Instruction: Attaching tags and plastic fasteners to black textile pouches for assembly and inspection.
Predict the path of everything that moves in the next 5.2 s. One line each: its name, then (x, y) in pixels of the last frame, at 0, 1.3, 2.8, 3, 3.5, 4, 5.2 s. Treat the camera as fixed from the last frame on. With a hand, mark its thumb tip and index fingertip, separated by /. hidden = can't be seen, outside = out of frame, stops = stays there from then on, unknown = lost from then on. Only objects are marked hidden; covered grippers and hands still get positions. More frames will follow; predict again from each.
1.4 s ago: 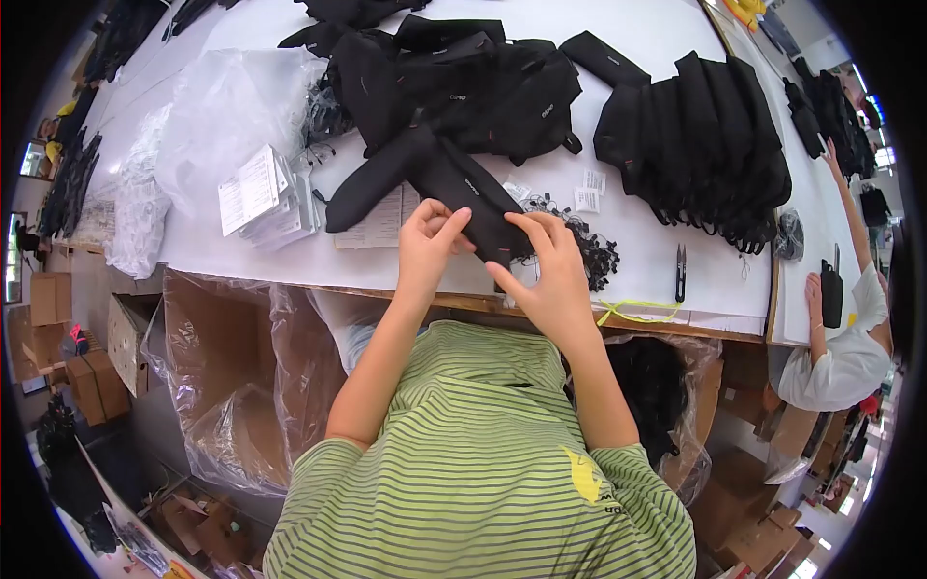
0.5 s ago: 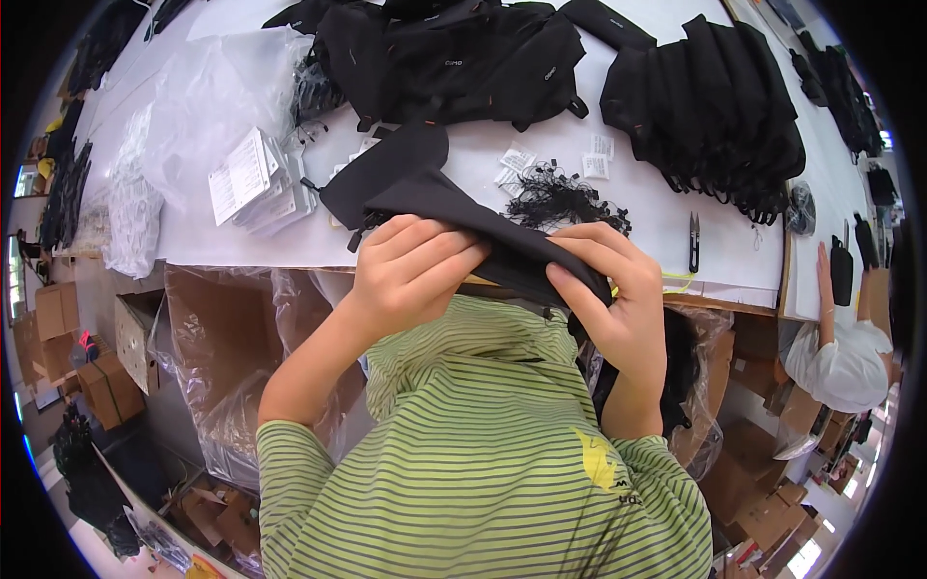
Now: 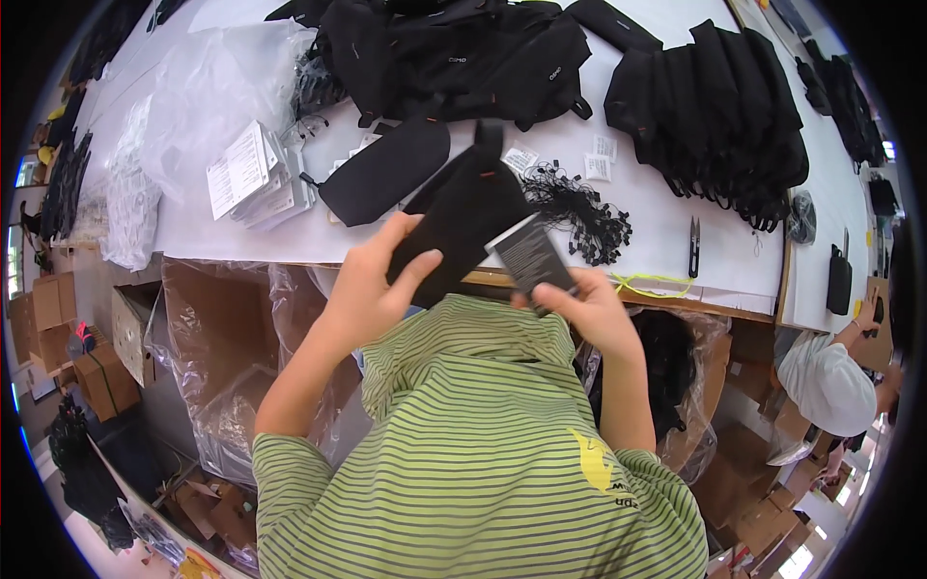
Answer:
black zippered pouch: (456, 224) (472, 309) (495, 306) (473, 296) (520, 251) (428, 204) (424, 224)
black hang tag: (532, 261) (587, 172) hidden hidden hidden hidden hidden
small white desiccant sachet: (520, 159) (520, 159) (520, 159) (511, 156) (532, 230) hidden hidden
left hand: (436, 258)/(424, 230) (438, 337)/(437, 316) (484, 296)/(479, 290) (516, 157)/(523, 139) (509, 197)/(512, 176) (450, 203)/(448, 187) (422, 190)/(445, 194)
right hand: (534, 294)/(523, 285) (598, 157)/(586, 166) (511, 335)/(522, 310) (515, 326)/(528, 311) (560, 282)/(569, 273) (521, 253)/(525, 248) (482, 299)/(496, 289)

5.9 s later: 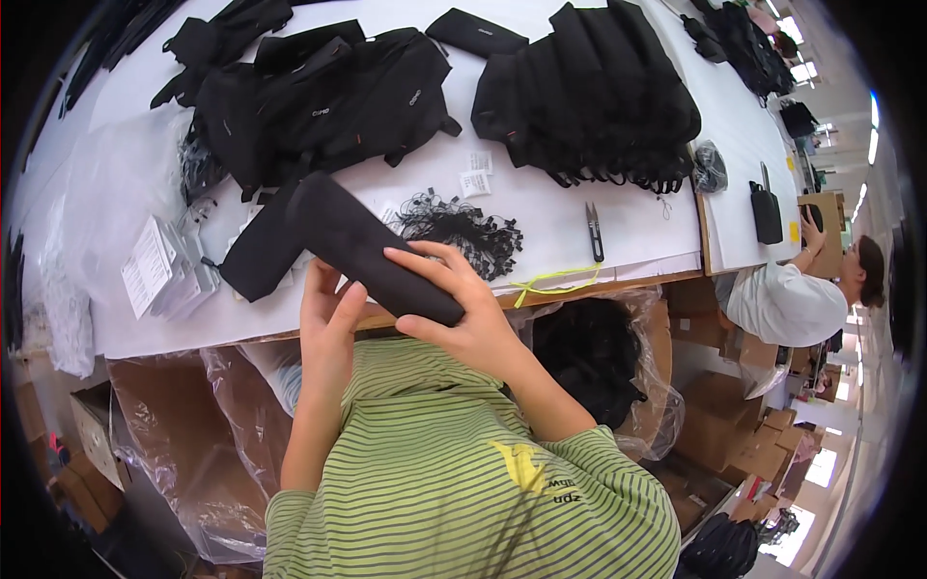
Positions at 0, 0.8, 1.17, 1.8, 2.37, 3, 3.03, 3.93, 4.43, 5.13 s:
black zippered pouch: (369, 249) (729, 62) (670, 67) (651, 50) stops
black zippered pouch: (264, 246) (264, 246) (281, 233) (276, 245) (297, 277) stops
black hang tag: hidden hidden hidden hidden (256, 253) (242, 239) (256, 247) (311, 286) (336, 295) (349, 335)
black string tag fastener: hidden hidden hidden hidden hidden hidden hidden (368, 273) (383, 263) (376, 289)
left hand: (353, 280)/(345, 238) (243, 267)/(210, 252) (251, 274)/(224, 257) (242, 258)/(234, 254) (261, 261)/(232, 246) (229, 261)/(211, 248) (242, 263)/(224, 246) (316, 279)/(312, 253) (340, 300)/(312, 306) (297, 334)/(350, 333)
right hand: (398, 326)/(396, 254) (759, 89)/(736, 79) (707, 69)/(708, 74) (397, 222)/(401, 216) (482, 111)/(488, 113) (475, 155)/(467, 161) (454, 171)/(447, 176) (374, 257)/(381, 254) (374, 270)/(378, 264) (381, 293)/(385, 281)

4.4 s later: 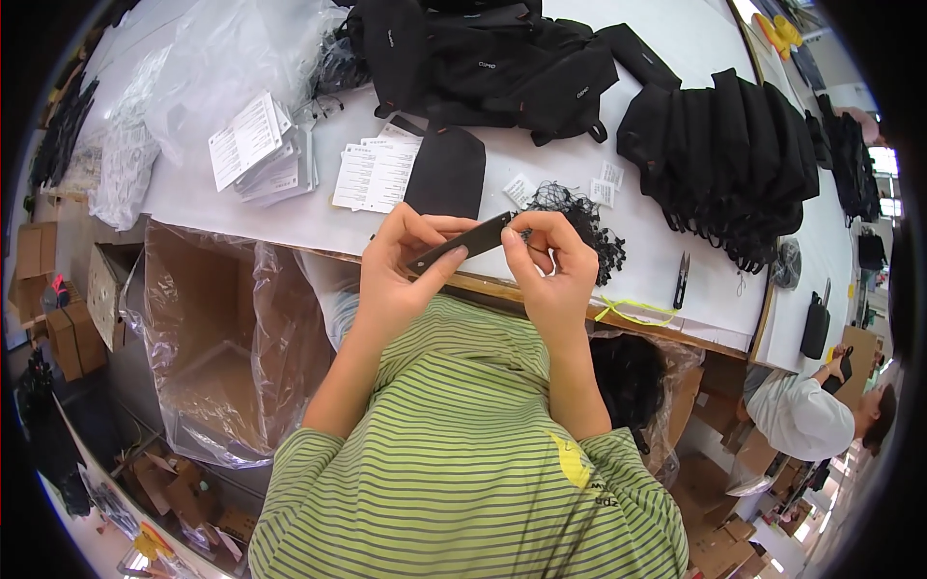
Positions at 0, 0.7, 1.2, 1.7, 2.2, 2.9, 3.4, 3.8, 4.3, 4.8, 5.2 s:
black zippered pouch: (445, 181) (445, 181) (445, 181) (445, 181) (441, 196) (460, 247) (477, 245) (470, 269) (454, 282) (439, 260) (462, 297)
black hang tag: (462, 243) (461, 287) (463, 313) (468, 296) (479, 271) (493, 269) (498, 270) (507, 254) (520, 232) (504, 215) (503, 230)
black string tag fastener: (519, 232) (501, 253) (495, 285) (485, 269) (509, 240) (513, 235) (507, 233) (488, 228) (478, 234) (469, 220) (491, 246)
left hand: (462, 250)/(432, 245) (422, 267)/(455, 285) (447, 267)/(489, 288) (478, 269)/(475, 267) (445, 117)/(423, 118) (493, 249)/(494, 231) (496, 228)/(489, 216) (454, 221)/(465, 199) (449, 250)/(447, 230) (366, 211)/(373, 204) (460, 244)/(454, 238)
right hand: (506, 235)/(513, 230) (505, 259)/(513, 249) (502, 287)/(506, 274) (491, 279)/(496, 277) (513, 239)/(514, 238) (531, 229)/(525, 227) (512, 243)/(511, 240) (499, 235)/(504, 228) (469, 253)/(474, 242) (541, 238)/(553, 225) (527, 242)/(527, 236)

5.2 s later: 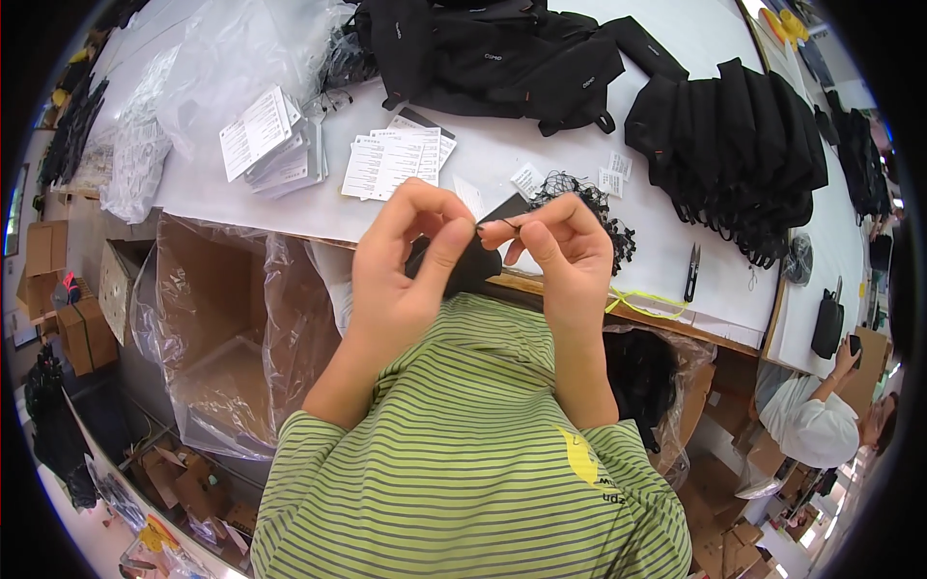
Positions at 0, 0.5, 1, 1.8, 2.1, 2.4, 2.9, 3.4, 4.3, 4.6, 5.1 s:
black zippered pouch: (456, 263) (457, 260) (465, 262) (465, 242) (462, 245) (454, 245) (435, 321) (434, 330) (433, 310) (432, 310) (482, 298)
black hang tag: (505, 211) (500, 193) hidden hidden hidden (499, 192) (604, 193) (573, 201) (571, 192) (567, 191) (480, 251)
black string tag fastener: (494, 227) (497, 223) (501, 240) hidden hidden hidden (545, 251) (551, 258) (534, 249) (532, 249) hidden
left hand: (463, 225)/(457, 219) (486, 228)/(475, 224) (500, 257)/(482, 216) (450, 266)/(436, 253) (444, 269)/(433, 261) (433, 265)/(419, 256) (411, 344)/(404, 323) (414, 354)/(405, 334) (413, 337)/(406, 318) (415, 338)/(407, 317) (451, 312)/(453, 291)
right hand: (530, 224)/(530, 219) (505, 227)/(511, 227) (509, 242)/(515, 246) (577, 215)/(573, 215) (522, 233)/(529, 180) (505, 203)/(511, 178) (630, 200)/(606, 193) (593, 183)/(571, 190) (598, 179)/(568, 186) (591, 178)/(563, 191) (502, 253)/(507, 252)

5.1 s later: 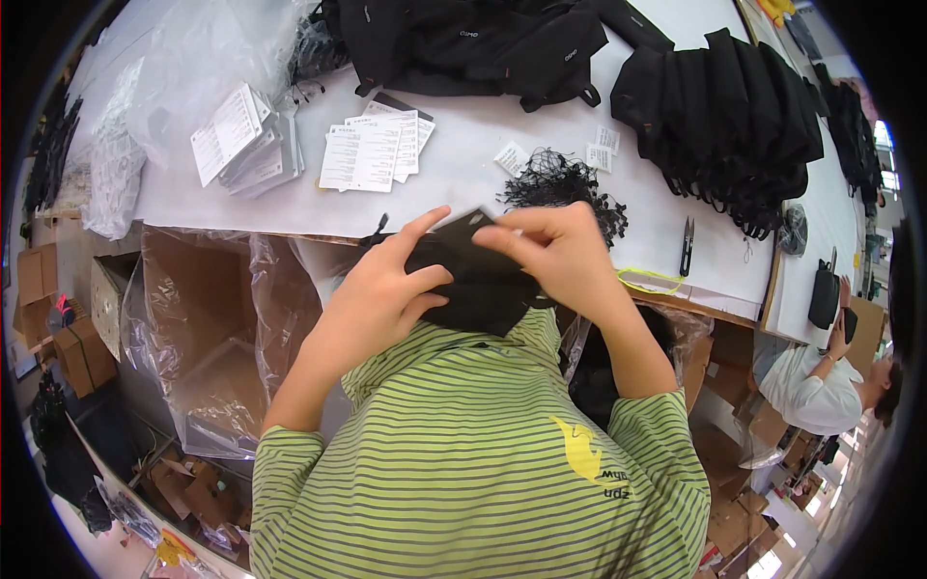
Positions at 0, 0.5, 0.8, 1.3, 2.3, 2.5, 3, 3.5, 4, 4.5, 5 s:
black zippered pouch: (471, 287) (487, 302) (473, 293) (513, 234) (424, 190) (420, 189) (390, 208) (401, 246) (401, 247) (407, 245) (382, 199)
small white desiccant sachet: (511, 158) (511, 158) (517, 150) (527, 233) hidden hidden hidden hidden hidden hidden hidden
left hand: (440, 302)/(440, 280) (474, 299)/(475, 280) (517, 167)/(522, 141) (493, 219)/(494, 173) (440, 205)/(434, 180) (435, 205)/(422, 172) (419, 241)/(419, 196) (439, 296)/(440, 241) (440, 279)/(445, 237) (450, 272)/(443, 235) (414, 235)/(397, 182)
right hand: (489, 237)/(494, 236) (500, 316)/(511, 291) (509, 330)/(523, 310) (535, 266)/(546, 256) (518, 226)/(515, 220) (525, 227)/(516, 235) (508, 249)/(496, 232) (506, 249)/(492, 228) (505, 239)/(497, 223) (509, 236)/(501, 225) (516, 237)/(515, 217)

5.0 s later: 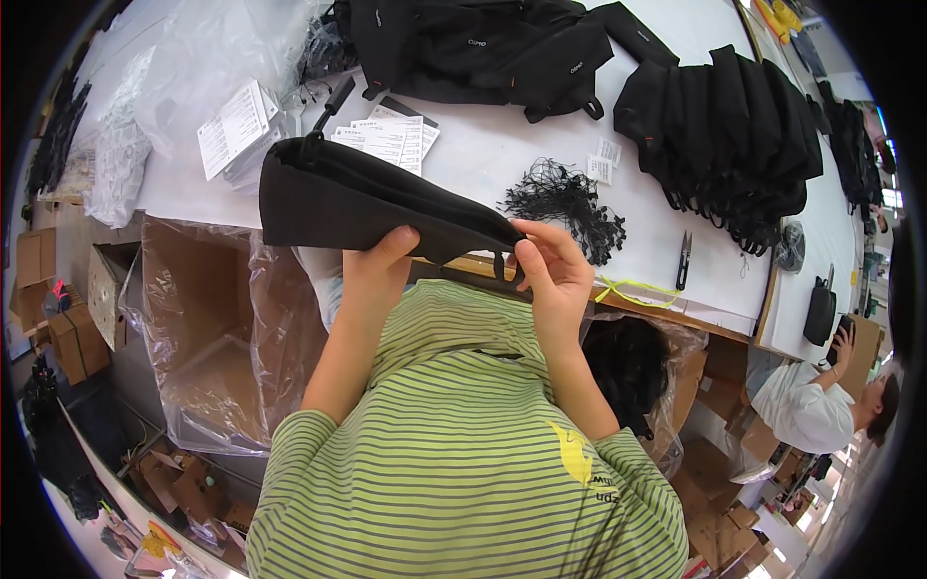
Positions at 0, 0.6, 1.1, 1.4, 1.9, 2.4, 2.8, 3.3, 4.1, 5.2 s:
black zippered pouch: (384, 203) (453, 227) (474, 239) (408, 205) (403, 209) (462, 231) (463, 226) (444, 207) (464, 251) (464, 254)
left hand: (414, 239)/(400, 186) (464, 238)/(462, 199) (490, 246)/(489, 215) (405, 189)/(423, 189) (400, 194)/(414, 187) (483, 250)/(468, 208) (485, 255)/(473, 215) (407, 186)/(422, 176) (425, 243)/(420, 199) (393, 237)/(394, 212)
right hand: (514, 245)/(514, 225) (538, 211)/(517, 175) (530, 194)/(539, 186) (468, 296)/(471, 285) (463, 293)/(466, 278) (518, 171)/(528, 121) (498, 215)/(485, 168) (468, 274)/(467, 221) (530, 239)/(528, 218) (528, 228)/(525, 225)

